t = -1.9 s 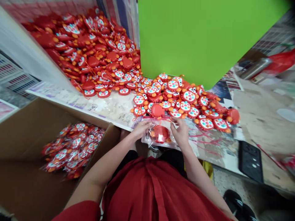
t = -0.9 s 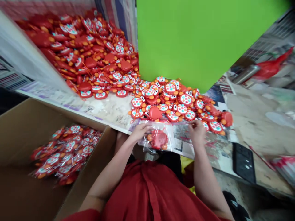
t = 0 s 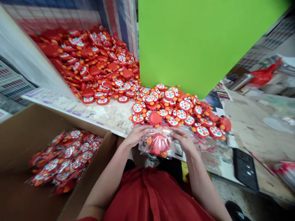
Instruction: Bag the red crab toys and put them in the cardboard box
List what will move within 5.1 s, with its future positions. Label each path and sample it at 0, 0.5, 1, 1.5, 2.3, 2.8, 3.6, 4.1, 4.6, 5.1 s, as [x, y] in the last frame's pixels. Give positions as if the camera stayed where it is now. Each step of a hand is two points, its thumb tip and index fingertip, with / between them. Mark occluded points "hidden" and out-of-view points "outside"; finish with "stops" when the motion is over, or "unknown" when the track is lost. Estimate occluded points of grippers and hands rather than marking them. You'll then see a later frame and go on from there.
red crab toy: [155, 118] [155, 118] [152, 119] [152, 120] [183, 125] [185, 121] [165, 121] [164, 129] [162, 134] [160, 138]
clear plastic bag: hidden hidden hidden [153, 140] [160, 138] [160, 138] [161, 139] [162, 139] [162, 139] [161, 137]
left hand: [151, 131]/[153, 128] [149, 132]/[150, 128] [67, 132]/[53, 119] [155, 137]/[155, 133] [157, 130]/[156, 128] [156, 129]/[156, 129] [164, 134]/[163, 134] [162, 129]/[161, 130] [161, 132]/[162, 133] [154, 126]/[153, 122]
right hand: [171, 133]/[169, 129] [168, 132]/[170, 130] [153, 123]/[150, 109] [150, 125]/[146, 113] [189, 120]/[187, 119] [193, 117]/[191, 115] [168, 117]/[168, 114] [174, 124]/[173, 128] [169, 129]/[167, 126] [177, 128]/[178, 122]

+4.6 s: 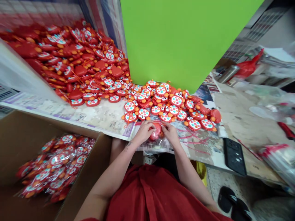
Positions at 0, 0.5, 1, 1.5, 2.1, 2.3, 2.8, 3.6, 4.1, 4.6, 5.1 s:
red crab toy: [155, 131] [154, 136] [154, 137] [158, 138] [156, 141] [156, 140] [152, 137] [155, 139] [113, 135] hidden hidden
clear plastic bag: [155, 136] [154, 134] [152, 136] [156, 136] [154, 138] [154, 138] [152, 136] [152, 138] [110, 133] hidden hidden
red crab toy: [144, 114] [144, 114] [144, 114] [144, 114] [144, 114] [144, 114] [144, 114] [144, 114] [144, 114] [150, 110] [172, 124]
left hand: [154, 129]/[155, 130] [147, 124]/[146, 120] [152, 126]/[154, 121] [153, 127]/[157, 123] [153, 128]/[157, 122] [153, 129]/[158, 122] [146, 127]/[148, 127] [142, 127]/[142, 127] [101, 128]/[99, 122] [144, 132]/[149, 130] [152, 128]/[151, 125]
right hand: [162, 126]/[160, 123] [169, 124]/[170, 118] [155, 123]/[152, 116] [174, 123]/[173, 119] [155, 122]/[157, 121] [155, 122]/[156, 123] [196, 134]/[193, 133] [169, 129]/[166, 128] [149, 121]/[148, 114] [150, 115]/[151, 107] [173, 124]/[176, 119]

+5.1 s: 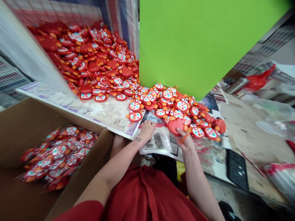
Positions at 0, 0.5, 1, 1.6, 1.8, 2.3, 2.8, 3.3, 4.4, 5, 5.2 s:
red crab toy: [176, 127] [173, 121] [161, 123] [158, 129] [154, 141] [157, 140] [156, 142] [153, 140] stops
left hand: [155, 129]/[154, 126] [156, 131]/[156, 129] [157, 131]/[157, 131] [158, 129]/[158, 129] [156, 128]/[158, 129] [153, 126]/[151, 127] [156, 130]/[161, 129] [149, 127]/[152, 126] [150, 125]/[150, 124] stops
right hand: [177, 128]/[180, 123] [176, 124]/[180, 117] [161, 118]/[159, 114] [166, 128]/[164, 123] [164, 126]/[163, 121] [172, 125]/[172, 119] [156, 127]/[151, 120] [199, 146]/[196, 144] [193, 136]/[193, 133] [183, 138]/[180, 137] [191, 138]/[184, 133]

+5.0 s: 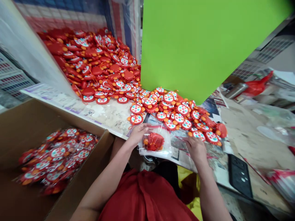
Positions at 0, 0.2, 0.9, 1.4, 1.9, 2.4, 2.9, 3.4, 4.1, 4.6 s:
red crab toy: [154, 141] [155, 142] [149, 145] [121, 139] hidden hidden hidden hidden hidden hidden
clear plastic bag: [155, 139] [155, 140] [147, 143] [119, 137] hidden hidden hidden hidden hidden hidden
red crab toy: hidden hidden hidden hidden [130, 112] [152, 102] [177, 125] [172, 125] [167, 128] [158, 126]
clear plastic bag: hidden hidden hidden [149, 144] [149, 144] [156, 143] [158, 142] stops
left hand: [151, 128]/[151, 126] [152, 127]/[151, 125] [137, 130]/[140, 128] [109, 131]/[111, 125] [69, 138]/[69, 128] [160, 157]/[161, 140] [157, 133]/[155, 130] [157, 133]/[157, 133] [157, 132]/[156, 124] [157, 133]/[158, 133]
right hand: [184, 142]/[181, 141] [192, 142]/[185, 136] [162, 132]/[161, 129] [133, 125]/[135, 122] [130, 114]/[131, 108] [153, 103]/[155, 95] [179, 126]/[181, 120] [174, 126]/[175, 121] [170, 132]/[169, 124] [159, 123]/[156, 120]

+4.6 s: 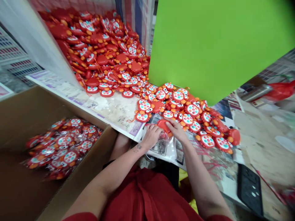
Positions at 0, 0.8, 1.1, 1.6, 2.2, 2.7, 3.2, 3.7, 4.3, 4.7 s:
red crab toy: [165, 126] [161, 144] [159, 146] [161, 143] [164, 146] [160, 151] [153, 147] [159, 144] stops
clear plastic bag: [162, 142] [161, 142] [157, 144] [161, 140] [162, 143] [159, 147] [154, 146] [159, 141] [159, 141] [158, 143]
left hand: [162, 133]/[162, 132] [156, 132]/[158, 126] [94, 129]/[96, 125] [159, 128]/[158, 131] [159, 132]/[165, 131] [155, 134]/[159, 132] [119, 124]/[121, 118] [156, 129]/[155, 127] [156, 129]/[156, 129] [158, 129]/[159, 126]
right hand: [165, 123]/[162, 119] [172, 132]/[172, 127] [170, 131]/[170, 127] [177, 129]/[178, 123] [178, 127]/[176, 123] unknown

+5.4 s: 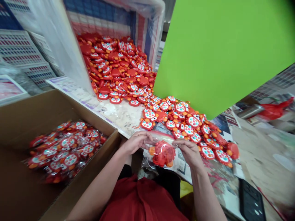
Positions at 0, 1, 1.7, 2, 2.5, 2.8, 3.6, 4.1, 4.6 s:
red crab toy: [160, 115] [160, 113] [189, 140] [185, 133] [173, 128] [169, 141] [165, 145] stops
clear plastic bag: hidden [160, 148] [163, 150] [164, 149] [164, 150] [164, 150] [164, 143] stops
left hand: [151, 136]/[151, 140] [159, 140]/[160, 142] [162, 136]/[160, 134] [165, 140]/[164, 139] [167, 144]/[167, 145] [167, 139]/[168, 138] [159, 132]/[157, 127] [163, 136]/[167, 133] [158, 135]/[162, 134]
right hand: [177, 144]/[175, 143] [159, 115]/[163, 103] [196, 137]/[194, 136] [192, 131]/[193, 128] [177, 126]/[177, 122] [169, 132]/[167, 131] [180, 137]/[181, 132] [167, 134]/[164, 125] [196, 142]/[195, 140]

